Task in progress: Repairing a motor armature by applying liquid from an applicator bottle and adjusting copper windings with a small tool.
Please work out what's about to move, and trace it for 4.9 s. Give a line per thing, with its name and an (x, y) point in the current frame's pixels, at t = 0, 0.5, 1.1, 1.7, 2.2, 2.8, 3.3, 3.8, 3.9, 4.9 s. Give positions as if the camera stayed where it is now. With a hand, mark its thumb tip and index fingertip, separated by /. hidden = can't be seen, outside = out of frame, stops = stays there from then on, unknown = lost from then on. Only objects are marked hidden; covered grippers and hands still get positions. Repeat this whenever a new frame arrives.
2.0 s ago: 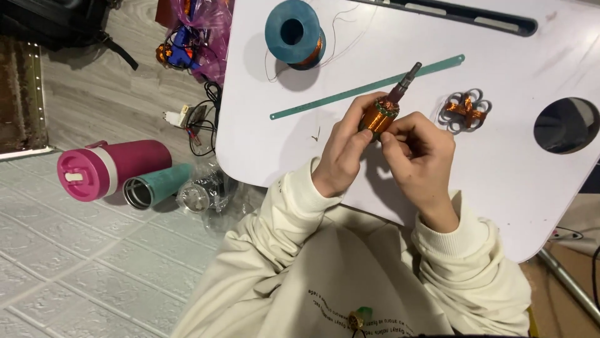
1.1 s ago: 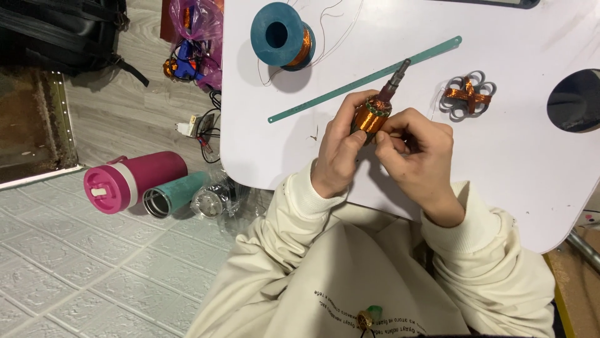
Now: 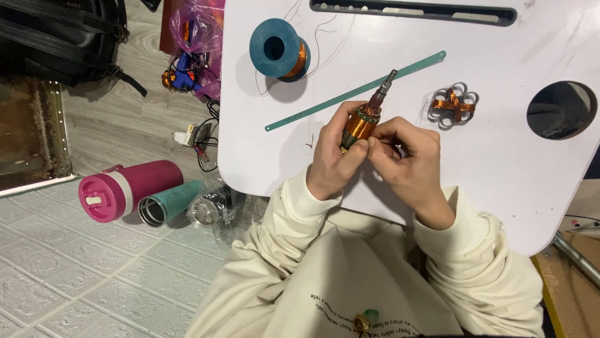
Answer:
copper-wound motor armature: (364, 121) (369, 111) (364, 113) (363, 120) (363, 124) (367, 142) (368, 151) (369, 151) (371, 152) (373, 173)
left hand: (365, 145)/(373, 109) (354, 121)/(371, 103) (352, 129)/(366, 96) (350, 134)/(370, 108) (352, 140)/(368, 106) (351, 158)/(371, 115) (355, 165)/(374, 121) (360, 170)/(375, 125) (362, 171)/(375, 126) (363, 196)/(378, 147)
right hand: (373, 139)/(375, 145) (375, 129)/(375, 136) (372, 130)/(372, 137) (372, 136)/(374, 142) (372, 137)/(376, 145) (370, 155)/(377, 162) (369, 163)/(374, 171) (384, 171)/(387, 178) (385, 173)/(390, 179) (394, 200)/(398, 200)

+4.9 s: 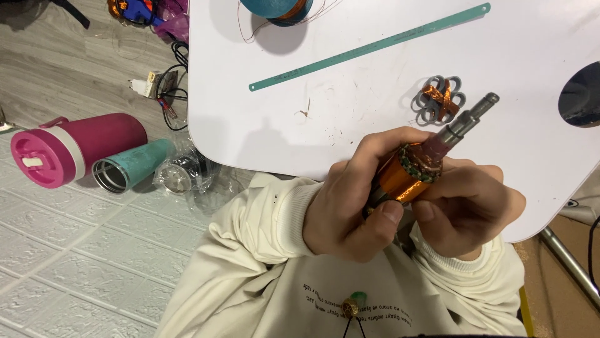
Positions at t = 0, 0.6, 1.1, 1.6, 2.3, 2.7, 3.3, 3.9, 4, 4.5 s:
copper-wound motor armature: (411, 172) (416, 171) (409, 186) (402, 185) (417, 186) (419, 193) (421, 205) stops
left hand: (398, 205)/(418, 135) (404, 201)/(427, 134) (398, 224)/(435, 158) (410, 219)/(427, 167) (411, 218)/(443, 153) (417, 234)/(447, 154) (413, 235)/(450, 168) (415, 247)/(450, 156) (414, 245)/(449, 158) (413, 239)/(444, 157)
right hand: (422, 199)/(425, 199) (426, 193)/(425, 191) (422, 194)/(438, 211) (418, 194)/(432, 212) (431, 196)/(441, 208) (445, 215)/(455, 225) (446, 225)/(452, 233) (441, 228)/(459, 227) (440, 229)/(454, 227) (440, 221)/(443, 229)

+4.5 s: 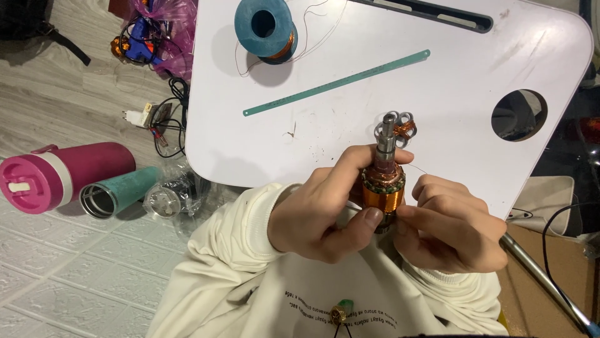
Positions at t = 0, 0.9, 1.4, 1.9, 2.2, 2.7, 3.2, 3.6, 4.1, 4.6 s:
copper-wound motor armature: (382, 186) (384, 187) (382, 186) (384, 189) (384, 187) (386, 182) (387, 179) (389, 156) (365, 144) (323, 129)
left hand: (379, 209)/(398, 152) (378, 211)/(396, 153) (377, 213)/(393, 148) (377, 214)/(398, 153) (374, 210)/(401, 146) (377, 206)/(407, 149) (384, 208)/(404, 140) (386, 198)/(394, 125) (361, 165)/(384, 110) (332, 148)/(333, 99)
right hand: (402, 205)/(405, 210) (407, 200)/(402, 212) (400, 205)/(397, 210) (402, 212)/(414, 213) (400, 210)/(411, 211) (401, 204)/(410, 204) (403, 206)/(408, 202) (420, 188)/(423, 184) (415, 167)/(419, 165) (402, 146)/(402, 148)

